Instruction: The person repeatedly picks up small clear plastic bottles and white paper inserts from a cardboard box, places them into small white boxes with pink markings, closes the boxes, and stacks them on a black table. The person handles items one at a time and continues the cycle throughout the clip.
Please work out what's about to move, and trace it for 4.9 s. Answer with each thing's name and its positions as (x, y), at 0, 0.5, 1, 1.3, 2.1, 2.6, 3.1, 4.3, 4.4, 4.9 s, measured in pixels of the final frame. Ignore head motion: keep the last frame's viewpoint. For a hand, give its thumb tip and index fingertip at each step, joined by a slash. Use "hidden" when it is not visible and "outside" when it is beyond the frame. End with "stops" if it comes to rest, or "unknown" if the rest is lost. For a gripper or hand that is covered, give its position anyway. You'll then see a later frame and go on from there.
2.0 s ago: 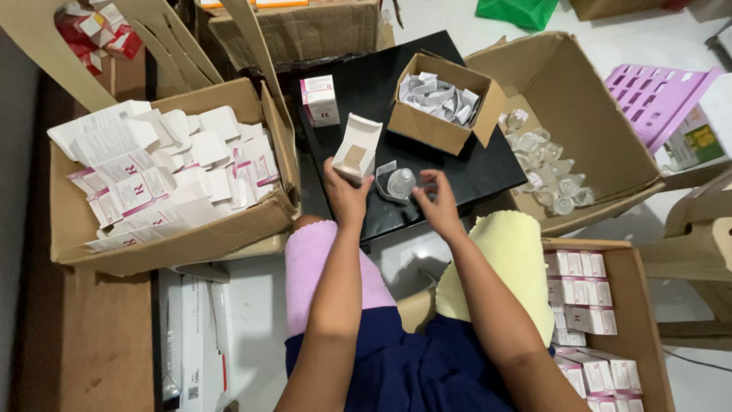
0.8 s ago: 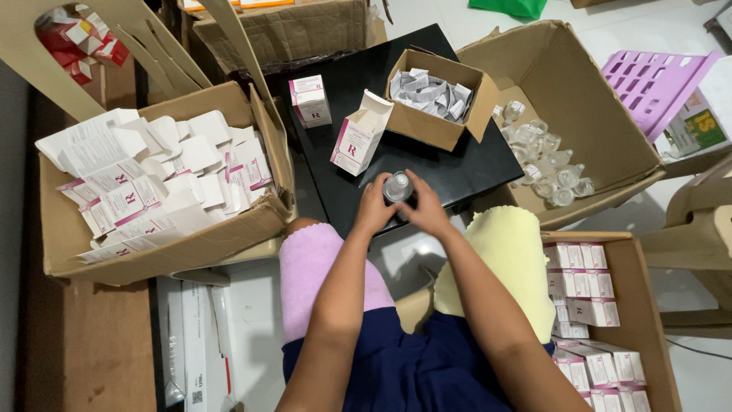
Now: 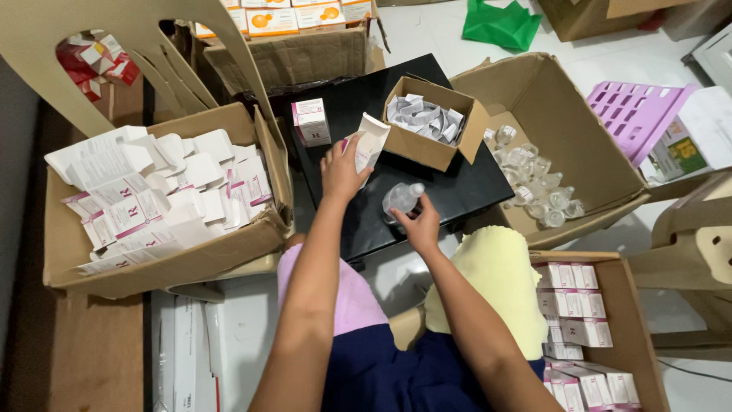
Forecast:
white and pink carton: (366, 144) (396, 189) (399, 201) (398, 203) (399, 206) (393, 213) (388, 202) (385, 190) stops
clear plastic bottle: (403, 199) (413, 188) (397, 207) (398, 210) (400, 215) (399, 223) (387, 199) hidden hidden hidden
left hand: (369, 169)/(357, 131) (386, 215)/(382, 174) (380, 219)/(389, 182) (384, 222)/(390, 183) (384, 224)/(389, 183) (381, 223)/(392, 188) (382, 219)/(374, 176) (392, 205)/(376, 180) (390, 207)/(371, 177) (393, 212)/(366, 178)
right hand: (392, 209)/(409, 188) (409, 205)/(421, 170) (402, 221)/(399, 187) (406, 227)/(398, 193) (408, 232)/(399, 199) (407, 238)/(397, 202) (403, 211)/(372, 187) (398, 182)/(401, 173) (380, 203)/(384, 187) (378, 217)/(380, 194)

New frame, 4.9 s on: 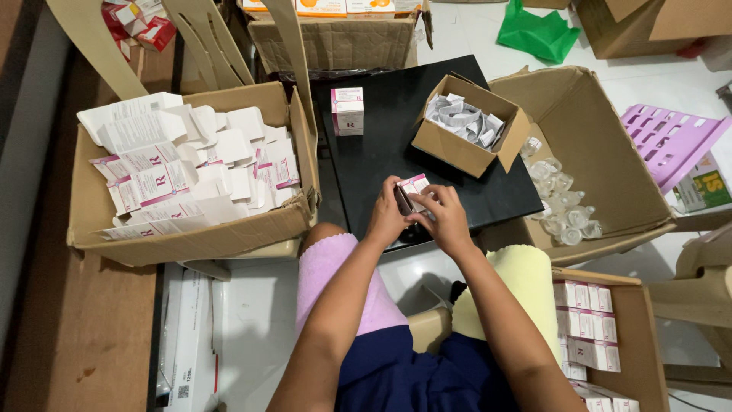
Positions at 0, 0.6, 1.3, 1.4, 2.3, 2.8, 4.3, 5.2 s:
white and pink carton: (413, 195) (408, 185) (366, 106) (366, 107) (385, 112) stops
white and pink carton: hidden hidden hidden hidden (185, 160) (419, 174) (450, 215) (435, 220)
left hand: (420, 215)/(397, 178) (406, 208)/(388, 172) (381, 181)/(360, 157) (380, 179)/(361, 155) (161, 155)/(151, 140) (403, 167)/(389, 152) (450, 224)/(443, 184) (439, 217)/(432, 180)
right hand: (408, 219)/(413, 196) (411, 200)/(408, 184) (376, 115)/(369, 104) (384, 130)/(371, 109) (425, 239)/(420, 221) (434, 207)/(439, 188) (496, 167)/(478, 165) (466, 189)/(459, 194)

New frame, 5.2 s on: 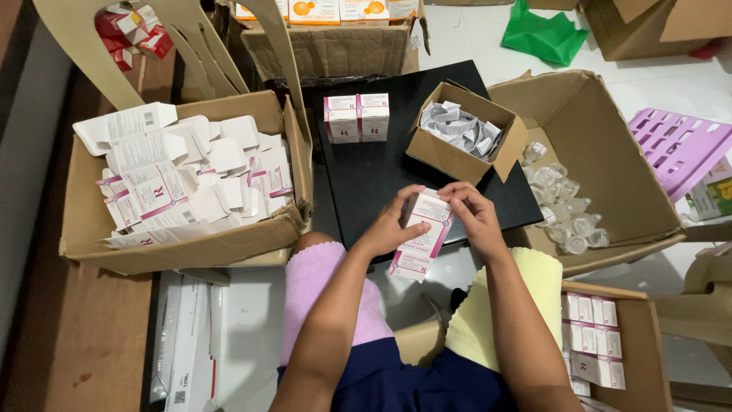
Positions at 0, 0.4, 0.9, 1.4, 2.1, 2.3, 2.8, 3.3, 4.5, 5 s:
white and pink carton: (421, 232) (433, 204) (407, 188) (392, 187) (401, 194) (401, 194) (401, 194) (401, 194) (391, 182) (389, 167)
clear plastic bottle: hidden hidden hidden hidden hidden hidden (510, 209) (545, 204) (431, 222) (431, 222)
left hand: (427, 228)/(420, 189) (398, 198)/(400, 166) (417, 206)/(385, 171) (413, 206)/(359, 182) (536, 215)/(543, 207) (538, 211)/(539, 205) (544, 208)/(543, 196) (546, 217)/(548, 202) (407, 201)/(386, 177) (419, 208)/(401, 190)
right hand: (453, 200)/(446, 205) (464, 185)/(458, 178) (447, 198)/(431, 199) (450, 194)/(445, 193) (584, 221)/(575, 223) (539, 227)/(544, 228) (507, 229)/(509, 210) (541, 204)/(547, 199) (468, 158)/(468, 150) (489, 168)/(496, 164)

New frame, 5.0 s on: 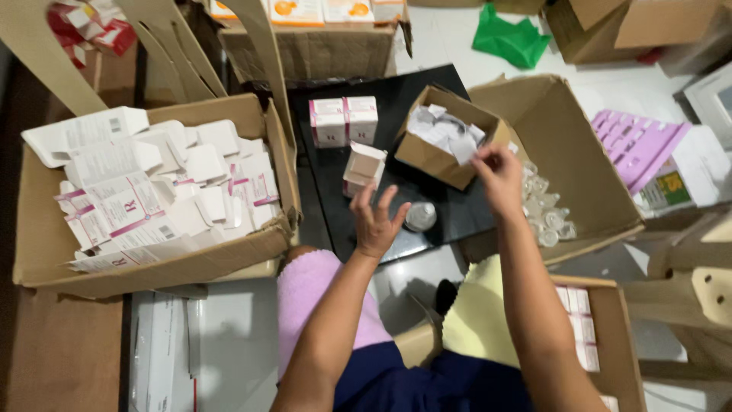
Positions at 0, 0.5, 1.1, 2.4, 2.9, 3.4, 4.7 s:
white and pink carton: (364, 171) (364, 171) (364, 171) (364, 171) (364, 171) (397, 146) (389, 181)
clear plastic bottle: (420, 216) (425, 220) (425, 221) (426, 214) (430, 213) (427, 216) (448, 159)
folded white paper insert: (469, 153) (461, 200) (451, 195) (432, 226) (427, 225) (427, 228) (431, 162)
left hand: (408, 203)/(392, 186) (433, 237)/(417, 201) (428, 235)/(418, 205) (432, 226)/(409, 198) (425, 214)/(406, 200) (388, 174)/(377, 136) (382, 201)/(366, 168)
right hand: (474, 163)/(480, 159) (477, 205)/(476, 196) (455, 190)/(458, 198) (427, 235)/(441, 214) (424, 229)/(444, 206) (420, 230)/(441, 210) (433, 175)/(446, 157)

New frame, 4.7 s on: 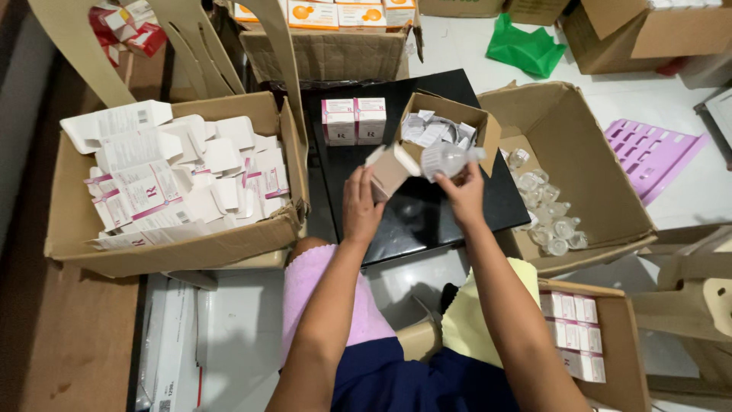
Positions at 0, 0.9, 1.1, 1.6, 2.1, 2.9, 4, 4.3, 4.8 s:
white and pink carton: (389, 172) (422, 214) (424, 216) (423, 218) (423, 217) (417, 213) (419, 212) stops
clear plastic bottle: (450, 159) (445, 219) (443, 219) (423, 222) (422, 219) (415, 217) hidden hidden (414, 209)
folded white paper insert: (433, 162) (426, 219) (427, 219) hidden hidden hidden hidden hidden hidden
left hand: (385, 198)/(370, 165) (411, 233)/(421, 194) (412, 234)/(423, 196) (411, 236)/(416, 196) (413, 236)/(412, 194) (418, 236)/(406, 192) (418, 235)/(403, 192) (420, 233)/(400, 192) (415, 228)/(401, 190)
right hand: (435, 174)/(448, 159) (452, 234)/(444, 198) (454, 238)/(441, 201) (437, 237)/(417, 202) (433, 233)/(418, 206) (427, 228)/(409, 208) (413, 229)/(410, 219) (416, 231)/(415, 223) (410, 234)/(421, 227)

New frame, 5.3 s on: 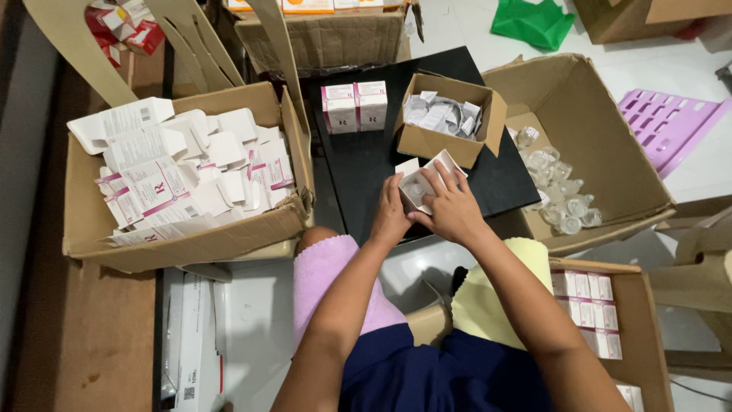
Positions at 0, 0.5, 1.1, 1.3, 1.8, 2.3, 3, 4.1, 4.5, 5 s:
white and pink carton: (420, 188) (417, 187) (412, 189) (411, 189) (415, 189) (412, 189) (331, 130) (336, 136) stops
white and pink carton: hidden hidden hidden hidden hidden hidden hidden (175, 170) (328, 136) (434, 178)
left hand: (415, 212)/(400, 174) (426, 206)/(391, 170) (421, 205)/(395, 174) (418, 207)/(393, 175) (421, 210)/(400, 178) (418, 213)/(403, 183) (357, 141)/(325, 130) (177, 168)/(185, 161) (294, 109)/(295, 97) (411, 188)/(405, 155)
right hand: (411, 219)/(428, 205) (429, 196)/(437, 181) (410, 203)/(414, 188) (407, 208)/(412, 190) (406, 211)/(416, 195) (431, 164)/(444, 149) (445, 139)/(445, 131) (376, 213)/(369, 197) (384, 214)/(423, 157) (426, 186)/(463, 145)

